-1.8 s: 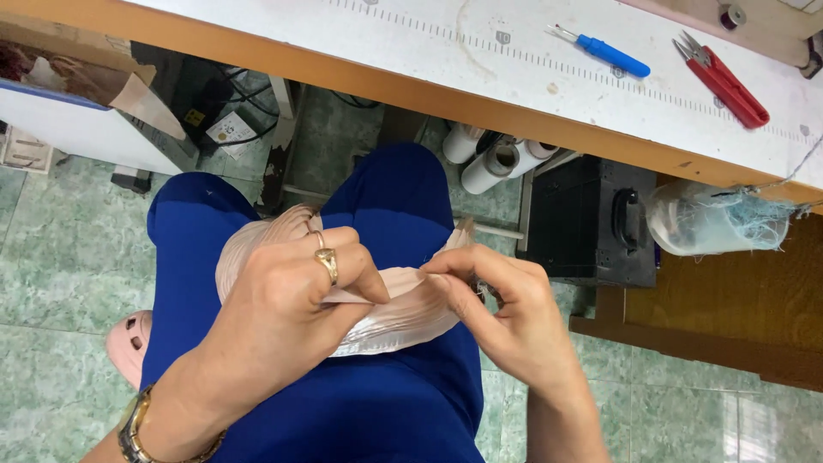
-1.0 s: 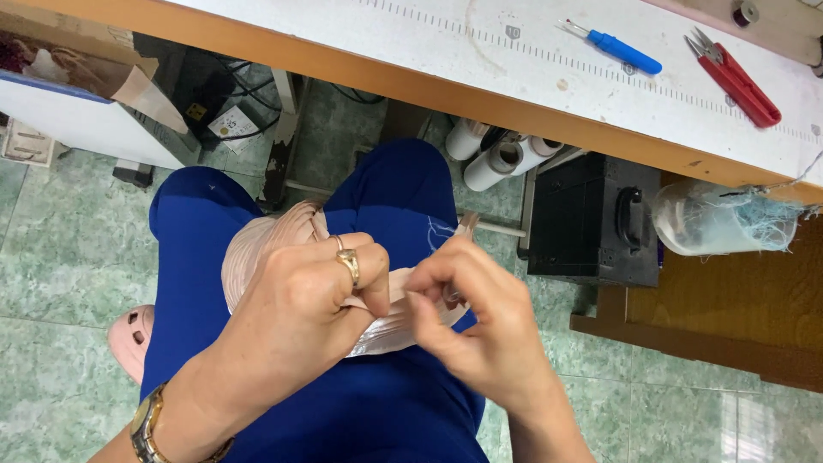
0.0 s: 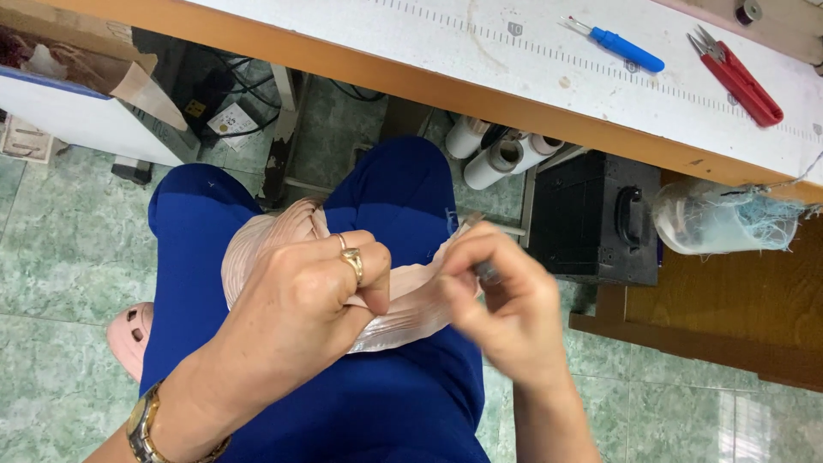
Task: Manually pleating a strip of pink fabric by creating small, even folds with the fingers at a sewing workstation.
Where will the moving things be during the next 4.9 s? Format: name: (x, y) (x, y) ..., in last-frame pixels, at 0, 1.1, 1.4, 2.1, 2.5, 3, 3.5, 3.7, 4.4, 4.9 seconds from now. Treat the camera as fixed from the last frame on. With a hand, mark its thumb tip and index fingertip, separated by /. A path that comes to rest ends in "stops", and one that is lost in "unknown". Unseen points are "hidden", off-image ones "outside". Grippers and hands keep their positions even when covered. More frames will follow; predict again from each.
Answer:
pink pleated fabric strip: (392, 315) (402, 322) (400, 311) (391, 316) (387, 321) (394, 314) (375, 329) (389, 314) (391, 321) (394, 332)
left hand: (347, 291)/(368, 309) (404, 305)/(413, 290) (385, 301)/(384, 309) (390, 285)/(400, 296) (390, 280)/(398, 304) (385, 283)/(386, 307) (378, 290)/(380, 300) (376, 285)/(374, 306) (377, 289)/(384, 307) (388, 294)/(380, 327)
right hand: (443, 275)/(448, 279) (467, 269)/(469, 282) (476, 259)/(477, 269) (428, 286)/(419, 275) (406, 286)/(407, 289) (487, 256)/(482, 263) (487, 247)/(485, 254) (463, 265)/(456, 267) (425, 289)/(417, 287) (437, 281)/(436, 294)

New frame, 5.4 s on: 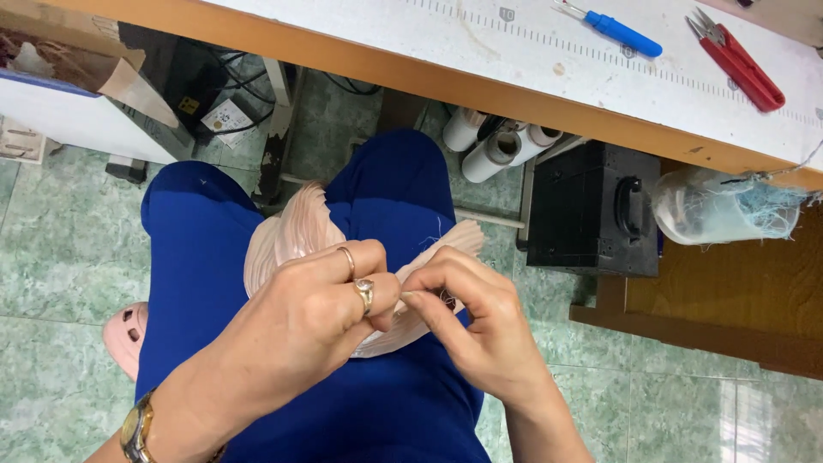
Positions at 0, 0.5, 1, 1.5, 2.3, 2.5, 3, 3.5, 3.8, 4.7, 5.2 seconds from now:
pink pleated fabric strip: (390, 331) (392, 326) (391, 322) (383, 306) (390, 321) (394, 323) (402, 323) (406, 321) (398, 324) (399, 330) (403, 333)
left hand: (385, 296)/(368, 321) (385, 297)/(367, 322) (372, 294)/(363, 323) (383, 290)/(382, 282) (405, 284)/(423, 293) (405, 286)/(418, 300) (411, 298)/(405, 311) (406, 286)/(406, 292) (407, 286)/(407, 293) (388, 294)/(399, 308) (399, 300)/(398, 322)
right hand: (410, 290)/(408, 301) (424, 290)/(415, 291) (482, 263)/(476, 277) (509, 240)/(506, 246) (429, 291)/(426, 280) (439, 280)/(436, 287) (468, 288)/(461, 292) (485, 282)/(476, 262) (443, 305)/(441, 288) (437, 298)/(434, 294) (434, 294)/(434, 305)

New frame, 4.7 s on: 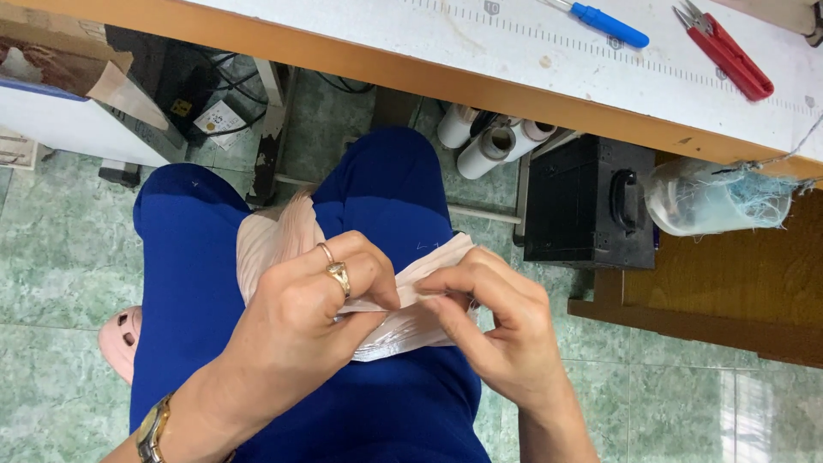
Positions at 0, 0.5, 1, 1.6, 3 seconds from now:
left hand: (378, 292)/(388, 306) (389, 297)/(387, 320) (382, 296)/(379, 325) (396, 297)/(402, 289) (397, 273)/(410, 286)
right hand: (427, 294)/(424, 291) (424, 291)/(424, 302) (463, 284)/(461, 298) (491, 269)/(483, 272) (478, 271)/(470, 270)

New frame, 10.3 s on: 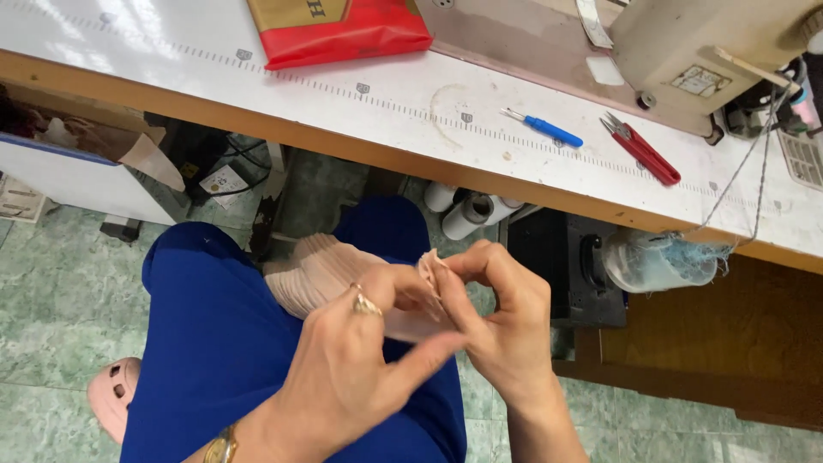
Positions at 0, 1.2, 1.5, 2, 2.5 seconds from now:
pink pleated fabric strip: (354, 283) (368, 317) (369, 320) (357, 323) (347, 320)
left hand: (460, 337)/(424, 291) (399, 299)/(405, 303) (396, 301)/(401, 307) (390, 299)/(396, 304) (392, 300)/(394, 319)
right hand: (436, 268)/(444, 280) (425, 283)/(430, 282) (417, 286)/(420, 287) (403, 298)/(400, 292) (413, 293)/(419, 304)

